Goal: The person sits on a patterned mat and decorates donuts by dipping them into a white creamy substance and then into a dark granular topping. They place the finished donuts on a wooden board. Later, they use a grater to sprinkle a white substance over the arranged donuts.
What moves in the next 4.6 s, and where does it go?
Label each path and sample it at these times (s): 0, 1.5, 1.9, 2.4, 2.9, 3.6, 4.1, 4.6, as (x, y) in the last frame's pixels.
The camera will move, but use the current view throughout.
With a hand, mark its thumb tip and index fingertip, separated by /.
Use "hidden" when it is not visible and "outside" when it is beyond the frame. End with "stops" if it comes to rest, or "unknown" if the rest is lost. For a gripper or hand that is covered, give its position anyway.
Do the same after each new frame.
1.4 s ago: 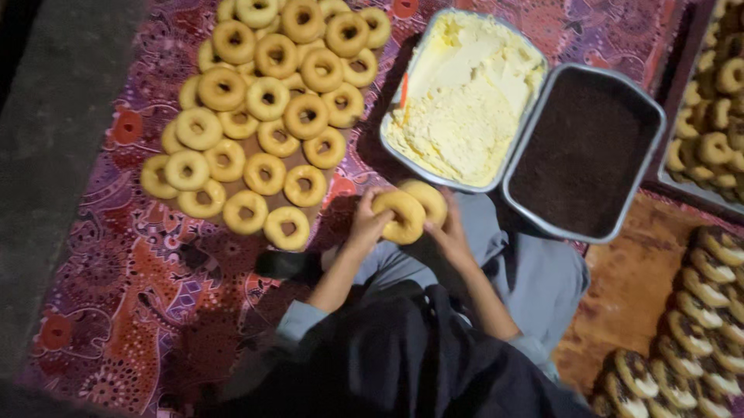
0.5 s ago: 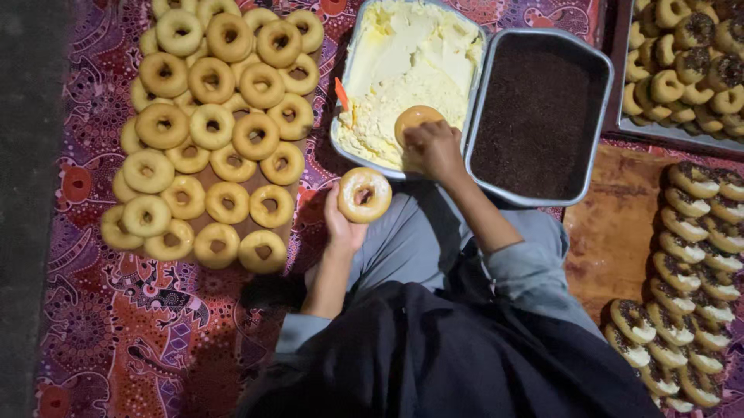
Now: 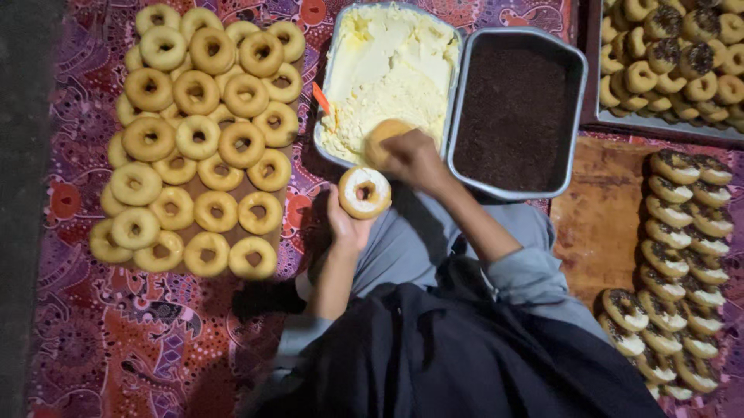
ring donut: (389, 142) (608, 263) (629, 287) (620, 282) stops
ring donut: (364, 193) (430, 226) (437, 224) (536, 157) (541, 185) (635, 256) (635, 256) (635, 250)
left hand: (329, 183)/(356, 170) (407, 209)/(428, 211) (413, 206)/(437, 211) (426, 202)/(443, 208) (424, 201)/(443, 206) (422, 193)/(448, 201) stops
right hand: (390, 161)/(385, 147) (627, 279)/(632, 269) (641, 292)/(643, 290) (535, 156)/(534, 145) (565, 183)/(553, 172) (654, 279)/(664, 274) (613, 277)/(668, 269) (608, 255)/(664, 245)

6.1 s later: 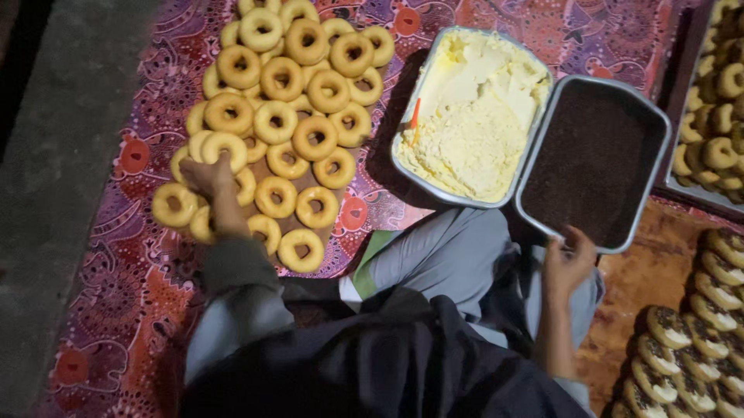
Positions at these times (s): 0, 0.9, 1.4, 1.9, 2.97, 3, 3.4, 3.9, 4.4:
ring donut: (203, 146) (436, 220) (478, 169) (435, 196) (584, 194) (567, 197) (593, 227) (687, 302) (677, 309)
ring donut: (223, 151) (422, 227) (424, 215) (413, 215) (468, 236) (473, 243) (465, 248) (471, 242) (519, 278)
left hand: (232, 149)/(189, 158) (402, 204)/(422, 198) (390, 199)/(417, 195) (387, 200)/(413, 194) (437, 216)/(461, 217) (442, 222)/(464, 223) (438, 230)/(461, 232) (445, 221)/(466, 229) (503, 245)/(519, 256)
right hand: (551, 239)/(564, 229) (442, 223)/(447, 206) (457, 192)/(460, 170) (440, 213)/(440, 194) (571, 202)/(581, 183) (569, 204)/(578, 185) (615, 239)/(611, 218) (695, 318)/(714, 315) (559, 272)/(541, 257)

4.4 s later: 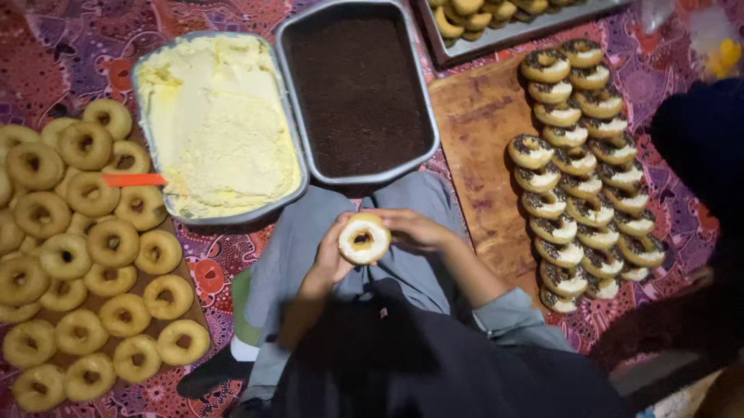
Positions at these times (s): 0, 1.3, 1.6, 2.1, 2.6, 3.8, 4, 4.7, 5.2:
ring donut: (364, 239) (536, 143) (520, 132) (528, 139) (510, 138) stops
ring donut: (167, 296) (167, 296) (167, 296) (167, 296) (167, 296) (232, 183) (225, 190) (240, 166) (211, 237)
ring donut: (183, 343) (183, 343) (178, 352) (183, 339) (148, 361) (220, 261) (217, 250) (239, 234) (243, 248)
left hand: (338, 218)/(361, 215) (169, 312)/(181, 311) (176, 331)/(179, 336) (165, 341)/(159, 359) (137, 356)/(127, 361) (191, 262)/(212, 242) (186, 255)/(210, 231) (215, 248)/(231, 223) (218, 243)/(233, 219)
right hand: (397, 209)/(380, 203) (549, 143)/(578, 131) (512, 161)/(556, 131) (513, 153)/(561, 123) (504, 154)/(547, 137) (241, 216)/(224, 200) (234, 216)/(222, 200) (239, 204)/(230, 189) (235, 238)/(222, 220)

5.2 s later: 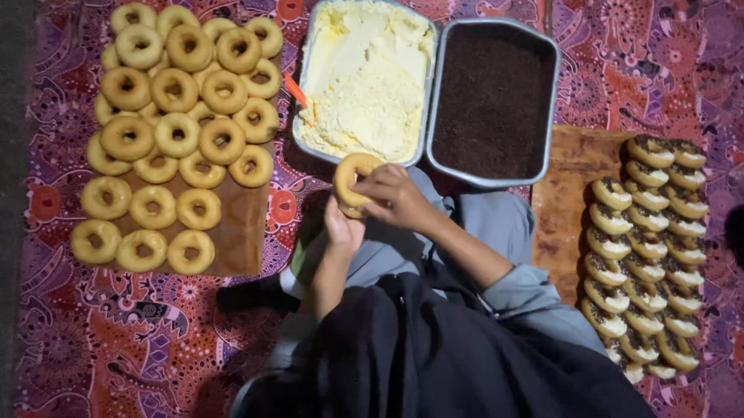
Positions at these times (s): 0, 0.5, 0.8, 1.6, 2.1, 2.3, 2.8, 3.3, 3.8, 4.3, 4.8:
ring donut: (358, 179) (461, 143) (483, 153) (626, 174) (615, 171) stops
ring donut: (351, 204) (381, 196) (421, 221) (424, 218) (447, 214) (521, 149) (521, 173) (626, 159) (616, 148) stops
ring donut: (191, 252) (191, 252) (191, 252) (191, 252) (191, 252) (191, 252) (191, 252) (191, 252) (191, 252) (191, 252) (197, 267)
left hand: (331, 191)/(348, 177) (351, 192)/(374, 181) (397, 209)/(419, 206) (394, 206)/(421, 205) (416, 199)/(429, 199) (408, 197)/(425, 197) (404, 198)/(423, 197) (405, 193)/(429, 193) (401, 192)/(427, 190) (328, 199)/(344, 196) (217, 250)/(174, 287)
right hand: (372, 189)/(368, 168) (461, 166)/(460, 141) (483, 163)/(482, 149) (631, 185)/(646, 177) (486, 200)/(468, 195) (519, 153)/(515, 145) (549, 163)/(536, 157) (643, 165)/(654, 158) (591, 175)/(637, 163) (578, 196)/(616, 187) (493, 238)/(516, 222)

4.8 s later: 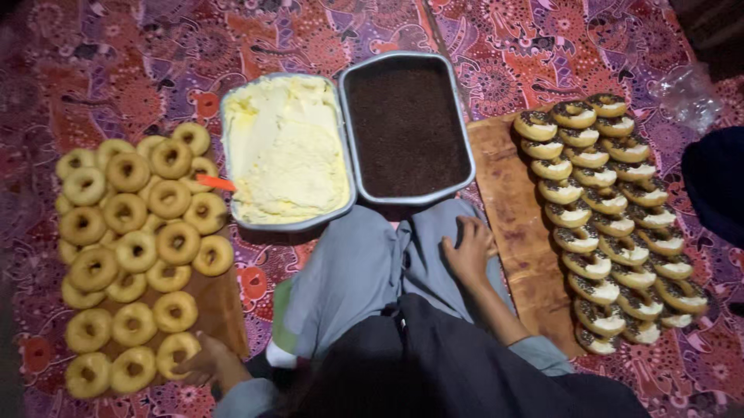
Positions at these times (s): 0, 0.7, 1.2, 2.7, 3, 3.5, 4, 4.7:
ring donut: (174, 311) (119, 337) (268, 248) (295, 179) (298, 213) (319, 229) (422, 152) (531, 245)
ring donut: (178, 354) (96, 355) (278, 272) (286, 239) (291, 244) (309, 234) (363, 252) (366, 250)
left hand: (193, 332)/(159, 381) (119, 344)/(93, 355) (271, 272)/(248, 266) (266, 247)/(282, 226) (267, 243)/(286, 222) (290, 234)/(312, 217) (337, 244)/(359, 233) (338, 249)/(359, 237)
right hand: (444, 239)/(460, 218) (447, 232)/(463, 213) (362, 249)/(364, 223) (298, 198)/(289, 185) (313, 230)/(296, 215) (328, 251)/(318, 222) (414, 160)/(412, 142) (550, 257)/(541, 241)

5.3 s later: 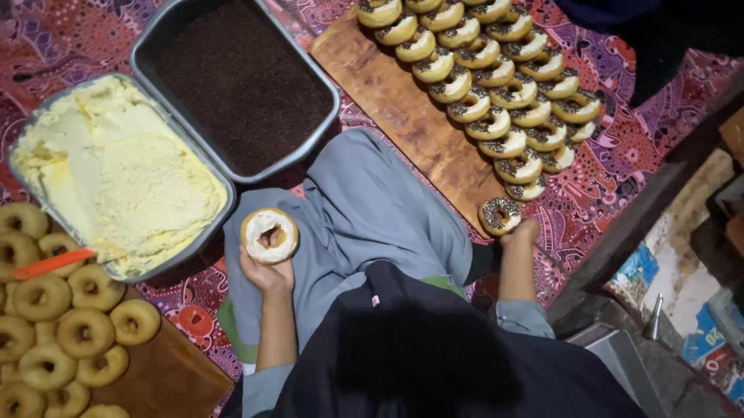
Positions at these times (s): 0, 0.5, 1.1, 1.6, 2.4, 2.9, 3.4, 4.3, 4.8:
ring donut: (500, 215) (477, 210) (477, 210) (477, 210) (477, 210) (477, 210) (477, 210) hidden hidden
ring donut: (270, 236) (304, 228) (269, 125) (425, 161) hidden hidden hidden hidden hidden
ring donut: (85, 333) (85, 333) (85, 333) (85, 333) (85, 333) (47, 331) (181, 260) (126, 248) (147, 206)
ring donut: (134, 322) (134, 322) (134, 322) (134, 322) (134, 322) (80, 340) (197, 281) (180, 287) (188, 271)
left hand: (240, 247)/(255, 224) (268, 224)/(287, 209) (233, 237)/(249, 221) (237, 231)/(256, 215) (147, 327)/(154, 321) (64, 338)/(58, 368) (179, 288)/(147, 299) (143, 310)/(149, 283) (163, 300)/(171, 270)
right hand: (526, 204)/(514, 192) (368, 170)/(357, 174) (272, 123)/(270, 116) (448, 158)/(436, 147) (474, 168)/(477, 163) (399, 143)/(394, 132) (221, 243)/(207, 217) (160, 271)/(134, 262) (162, 246)/(142, 231)

